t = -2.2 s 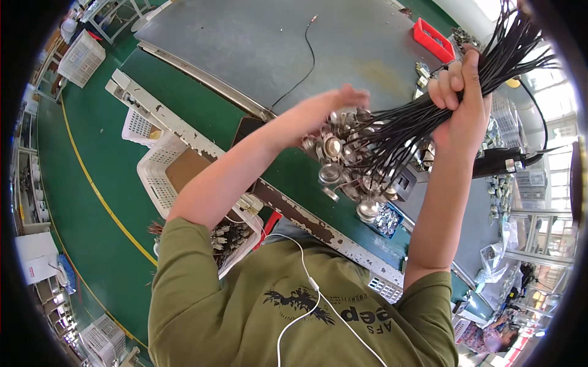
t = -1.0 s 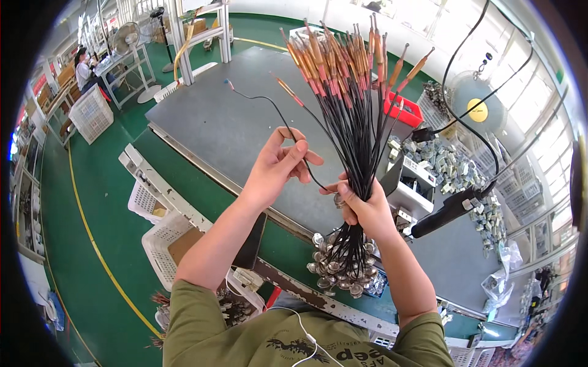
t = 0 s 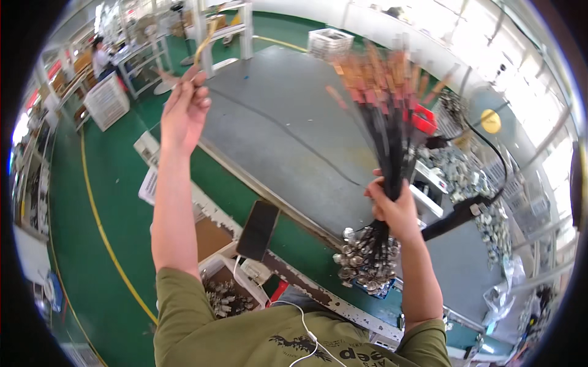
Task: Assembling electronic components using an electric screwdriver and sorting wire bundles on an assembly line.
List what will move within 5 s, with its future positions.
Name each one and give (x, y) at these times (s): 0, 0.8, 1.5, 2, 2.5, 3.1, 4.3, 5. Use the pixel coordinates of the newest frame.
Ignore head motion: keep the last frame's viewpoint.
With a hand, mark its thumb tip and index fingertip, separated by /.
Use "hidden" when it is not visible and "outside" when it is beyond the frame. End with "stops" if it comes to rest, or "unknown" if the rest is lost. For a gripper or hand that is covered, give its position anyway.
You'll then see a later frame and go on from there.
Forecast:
bundle of black wires with metal caps: (392, 179) (397, 157) (387, 149) (378, 161) (380, 163) (381, 170) (384, 170) (371, 169)
single black wire with metal cap: (274, 121) (272, 107) (370, 130) hidden hidden hidden hidden hidden
left hand: (186, 81)/(196, 67) (197, 83)/(225, 84) (376, 118)/(371, 123) (372, 113)/(369, 95) (403, 103)/(387, 104) (408, 114)/(395, 110) unknown
right hand: (375, 187)/(378, 174) (377, 157)/(381, 146) (371, 143)/(372, 142) (358, 158)/(364, 159) (361, 158)/(370, 160) (360, 162)/(369, 160) (373, 154)/(376, 149) (348, 157)/(356, 152)

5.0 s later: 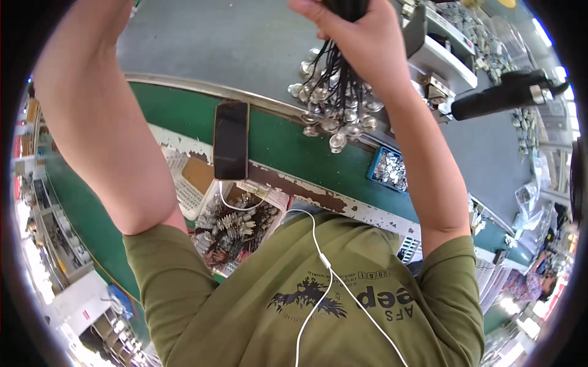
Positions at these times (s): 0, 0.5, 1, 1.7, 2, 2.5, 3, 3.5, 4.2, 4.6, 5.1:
bundle of black wires with metal caps: (347, 11) (363, 15) (364, 17) (399, 27) (403, 29) (408, 31) (413, 27) (414, 11) outside outside (367, 3)
single black wire with metal cap: hidden hidden hidden hidden hidden hidden (343, 54) (202, 60) (134, 82) (151, 19) outside
right hand: outside outside outside outside outside outside outside outside outside outside (328, 6)/(330, 6)

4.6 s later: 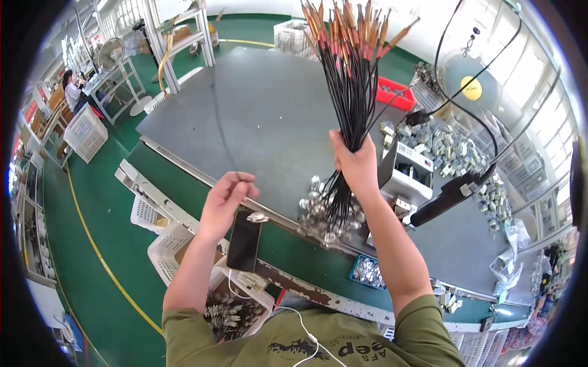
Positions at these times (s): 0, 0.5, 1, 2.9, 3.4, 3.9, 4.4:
bundle of black wires with metal caps: (353, 138) (353, 158) (370, 158) (394, 155) (381, 143) (355, 147) (353, 152)
single black wire with metal cap: (221, 128) (249, 98) (248, 115) (241, 176) (268, 161) (292, 149) (321, 117)
left hand: (241, 181)/(248, 175) (298, 134)/(297, 130) (210, 96)/(218, 85) (319, 170)/(318, 159) (270, 102)/(269, 101) (331, 53)/(339, 55) (303, 58)/(322, 58)
right hand: (332, 133)/(338, 139) (332, 161)/(333, 158) (343, 166)/(349, 160) (368, 151)/(361, 150) (354, 131)/(351, 131) (333, 138)/(332, 131) (333, 147)/(334, 140)

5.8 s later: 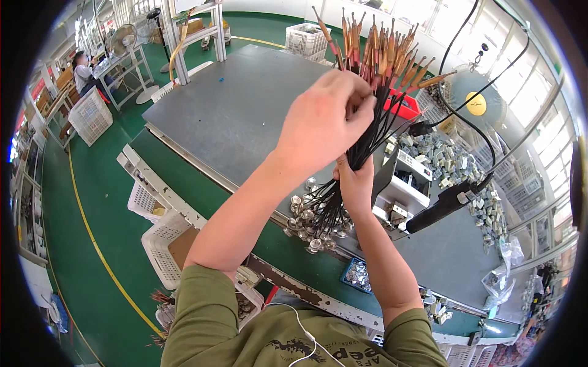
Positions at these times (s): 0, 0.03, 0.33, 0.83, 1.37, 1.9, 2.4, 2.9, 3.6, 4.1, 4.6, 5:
bundle of black wires with metal caps: (356, 156) (357, 157) (358, 157) (359, 157) (358, 158) (359, 159) (365, 146) (357, 156) (359, 151) (383, 122) (385, 126) (381, 132)
left hand: (364, 102)/(355, 94) (368, 106)/(360, 96) (358, 95)/(346, 87) (354, 94)/(339, 88) (356, 85)/(344, 82) (361, 98)/(356, 89) (363, 60)/(346, 50) unknown
right hand: (337, 149)/(344, 147) (338, 149)/(344, 147) (338, 151)/(345, 149) (339, 151)/(347, 145) (336, 153)/(348, 145) (339, 150)/(349, 144) (341, 136)/(347, 132) (340, 126)/(344, 126) (343, 104)/(350, 110) (388, 86)/(387, 94) (401, 91)/(393, 98) (395, 90)/(393, 102)

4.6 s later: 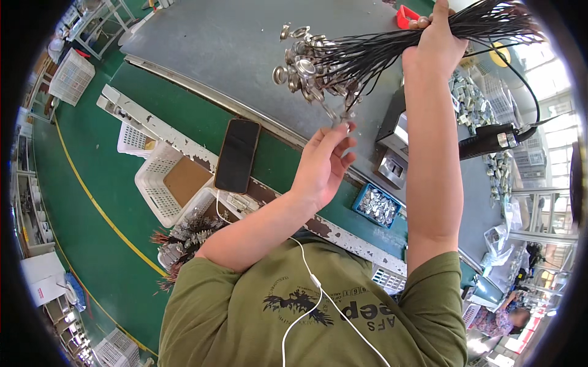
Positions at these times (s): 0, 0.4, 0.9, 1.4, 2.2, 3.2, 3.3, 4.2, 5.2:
bundle of black wires with metal caps: (424, 37) (417, 42) (423, 41) (430, 44) (415, 45) (393, 52) (394, 54) (409, 73) (416, 59)
single black wire with metal cap: hidden (374, 85) (341, 105) (234, 114) (283, 36) (300, 25) (310, 17) outside outside
left hand: (340, 129)/(337, 130) (310, 153)/(310, 139) (293, 158)/(301, 161) (151, 186)/(156, 181) (300, 77)/(292, 57) (288, 46)/(280, 47) (297, 40)/(295, 44) outside unknown
right hand: (448, 4)/(437, 9) (440, 2)/(435, 14) (443, 2)/(439, 17) (458, 9)/(452, 21) (415, 4)/(412, 13) (366, 43)/(367, 41) (368, 44)/(370, 42) (380, 71)/(385, 61) (392, 60)/(396, 52)

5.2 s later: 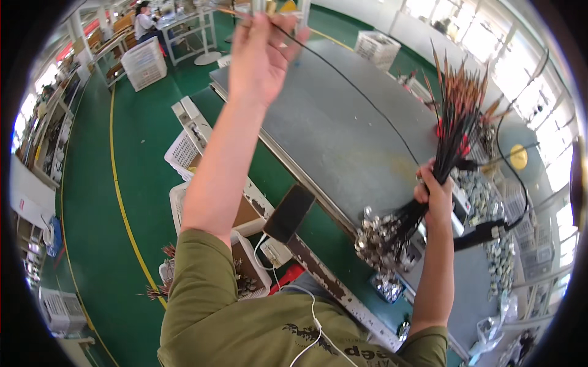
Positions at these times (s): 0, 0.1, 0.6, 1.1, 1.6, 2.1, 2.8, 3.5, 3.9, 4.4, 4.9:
bundle of black wires with metal caps: (441, 170) (440, 172) (460, 178) (451, 178) (450, 172) (426, 165) (427, 159) (446, 175) (433, 185) (430, 175) (413, 152)
single black wire with metal cap: (349, 81) (353, 85) (305, 109) (322, 139) (330, 133) (372, 134) hidden hidden hidden hidden hidden
left hand: (256, 10)/(268, 19) (238, 5)/(255, 3) (390, 97)/(380, 95) (400, 164)/(401, 156) (402, 146)/(400, 139) (429, 80)/(429, 83) (427, 84)/(427, 90) (356, 160)/(370, 165) (423, 179)/(425, 145) (467, 169)/(464, 150) (458, 129)/(442, 127)
right hand: (425, 169)/(428, 163) (425, 166)/(428, 159) (454, 156)/(446, 145) (432, 161)/(429, 157) (433, 154)/(429, 149) (411, 152)/(410, 144) (417, 146)/(415, 144) (473, 142)/(464, 164) (414, 197)/(413, 185) (403, 207)/(391, 202) (388, 158)/(394, 152)

